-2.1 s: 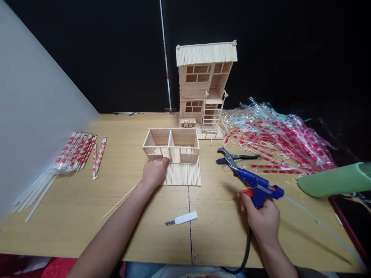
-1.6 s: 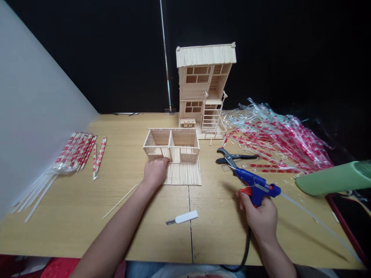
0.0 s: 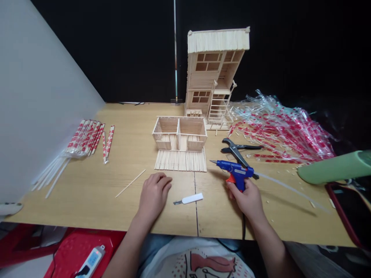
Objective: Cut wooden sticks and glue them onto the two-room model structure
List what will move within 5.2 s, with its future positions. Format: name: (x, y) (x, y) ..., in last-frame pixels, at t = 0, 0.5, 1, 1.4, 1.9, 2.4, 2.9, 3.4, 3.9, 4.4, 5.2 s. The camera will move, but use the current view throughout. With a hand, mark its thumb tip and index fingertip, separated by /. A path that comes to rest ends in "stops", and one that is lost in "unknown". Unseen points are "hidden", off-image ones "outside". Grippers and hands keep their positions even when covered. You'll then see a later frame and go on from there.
blue hot glue gun: (235, 171) (236, 172) (239, 175) (241, 175) (241, 174) (234, 175) stops
left hand: (170, 183)/(172, 182) (184, 182)/(186, 183) (193, 172)/(192, 175) (244, 233)/(244, 237) (232, 235)/(227, 231) (207, 192)/(210, 199) (203, 184)/(207, 185) (206, 188)/(209, 189) (205, 189)/(210, 189) (208, 192)/(210, 186) (207, 196)/(210, 194)
right hand: (228, 180)/(231, 183) (228, 181)/(231, 182) (233, 185)/(234, 185) (235, 184)/(236, 185) (232, 184)/(236, 186) (234, 185)/(236, 183) (224, 190)/(222, 187) (214, 190)/(210, 187) (224, 185)/(222, 187) (212, 195)/(207, 196) (213, 198)/(208, 199)

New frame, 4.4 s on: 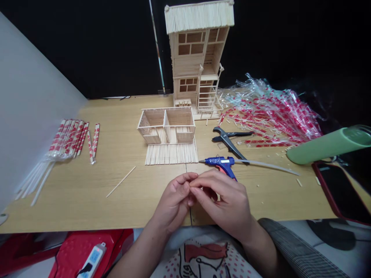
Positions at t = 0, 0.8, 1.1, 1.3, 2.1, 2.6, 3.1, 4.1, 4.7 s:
two-room wooden stick model: (168, 135) (168, 135) (168, 135) (168, 135) (168, 135) (164, 137) (157, 135) stops
left hand: (193, 184)/(197, 178) (191, 189)/(196, 186) (197, 196)/(198, 196) (184, 191)/(185, 196) (149, 169)/(148, 161) (150, 164)/(149, 158) (146, 164)/(144, 159) (157, 182)/(161, 174) (131, 184)/(133, 192)
right hand: (197, 187)/(191, 189) (197, 190)/(191, 192) (206, 189)/(204, 192) (253, 159)/(257, 160) (208, 143)/(208, 141) (191, 138)/(192, 134) (187, 139)/(187, 135) (201, 204)/(192, 195) (192, 199)/(189, 207)

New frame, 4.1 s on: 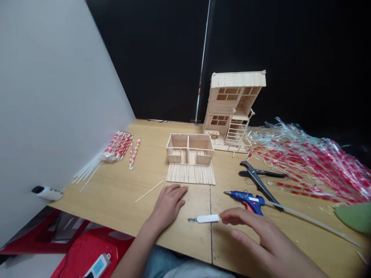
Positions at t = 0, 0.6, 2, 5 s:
white craft knife: (205, 219) (203, 218) (203, 208) (214, 216)
long thin wooden stick: (149, 192) (149, 192) (197, 215) (166, 195)
left hand: (184, 199)/(189, 192) (165, 194)/(163, 202) (192, 213)/(195, 218) (224, 193)/(219, 195)
right hand: (233, 232)/(222, 221) (220, 227)/(216, 235) (210, 217)/(203, 214) (252, 167)/(250, 168)

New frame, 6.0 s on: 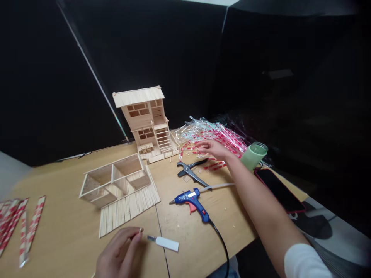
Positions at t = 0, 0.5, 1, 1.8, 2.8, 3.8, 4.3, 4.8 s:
short wooden stick piece: (140, 230) (142, 235) (138, 228) (141, 232) (138, 230) (140, 222) (143, 217) (145, 214)
short wooden stick piece: hidden (182, 169) (139, 225) (138, 228) (139, 225) (141, 218) (144, 215) (147, 212)
left hand: (141, 237)/(140, 235) (142, 237)/(146, 237) (138, 229)/(145, 229) (142, 227)/(146, 235) (140, 231)/(144, 231) (140, 224)/(144, 226) (145, 222)/(147, 224) (146, 216)/(149, 220)
right hand: (197, 151)/(194, 148) (182, 171)/(182, 170) (137, 226)/(141, 222) (136, 234)/(139, 228) (135, 231)/(141, 221) (143, 217)/(141, 206) (198, 176)/(198, 167) (198, 179)/(193, 164)

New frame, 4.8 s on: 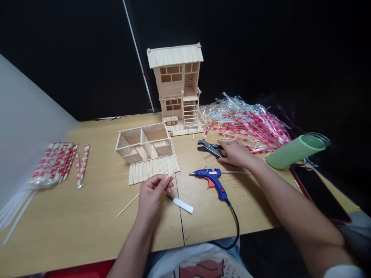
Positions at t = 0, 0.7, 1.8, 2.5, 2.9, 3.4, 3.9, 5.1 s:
blue hot glue gun: (211, 178) (211, 178) (211, 178) (211, 178) (211, 178) (201, 174) (146, 140) (121, 133)
black cutting pliers: (213, 150) (198, 176) (213, 168) (228, 145) stops
short wooden stick piece: (169, 175) (184, 170) (203, 159) (176, 175) (155, 186) (136, 199) (140, 208) (141, 209)
short wooden stick piece: (170, 174) (185, 169) (204, 158) (178, 174) (156, 185) (137, 198) (141, 207) (141, 209)
left hand: (170, 176)/(172, 181) (184, 172)/(185, 176) (206, 160)/(203, 165) (176, 176)/(177, 183) (152, 189)/(157, 193) (132, 203)/(138, 206) (135, 213)/(141, 215) (136, 213)/(140, 217)
right hand: (219, 159)/(217, 144) (203, 200)/(197, 193) (212, 181)/(208, 181) (224, 152)/(236, 145) (221, 161)/(227, 170) (200, 186)/(202, 184) (145, 145)/(147, 153) (119, 137)/(132, 148)

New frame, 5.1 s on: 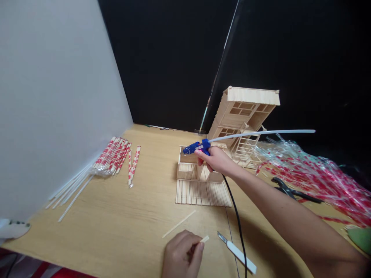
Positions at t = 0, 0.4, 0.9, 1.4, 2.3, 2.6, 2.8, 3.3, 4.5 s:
blue hot glue gun: (199, 148) (199, 149) (199, 148) (205, 146) (225, 151) (225, 151) (225, 151) (229, 151) (192, 205)
short wooden stick piece: (205, 239) (204, 240) (205, 240) (205, 240) (206, 238) (206, 238) (206, 238) (206, 237) (219, 217)
short wooden stick piece: (206, 239) (206, 240) (206, 240) (206, 240) (207, 238) (207, 237) (207, 238) (207, 237) (220, 216)
left hand: (200, 242)/(204, 250) (200, 242)/(204, 250) (199, 242)/(204, 250) (199, 243)/(204, 251) (201, 241)/(206, 247) (201, 241)/(206, 246) (201, 241)/(206, 247) (202, 242)/(206, 247) (216, 219)/(216, 222)
right hand: (194, 151)/(201, 165) (193, 151)/(200, 166) (195, 152)/(202, 166) (200, 149)/(203, 161) (220, 154)/(224, 169) (220, 155)/(225, 170) (220, 154)/(225, 170) (225, 155)/(228, 168) (222, 222)/(221, 220)

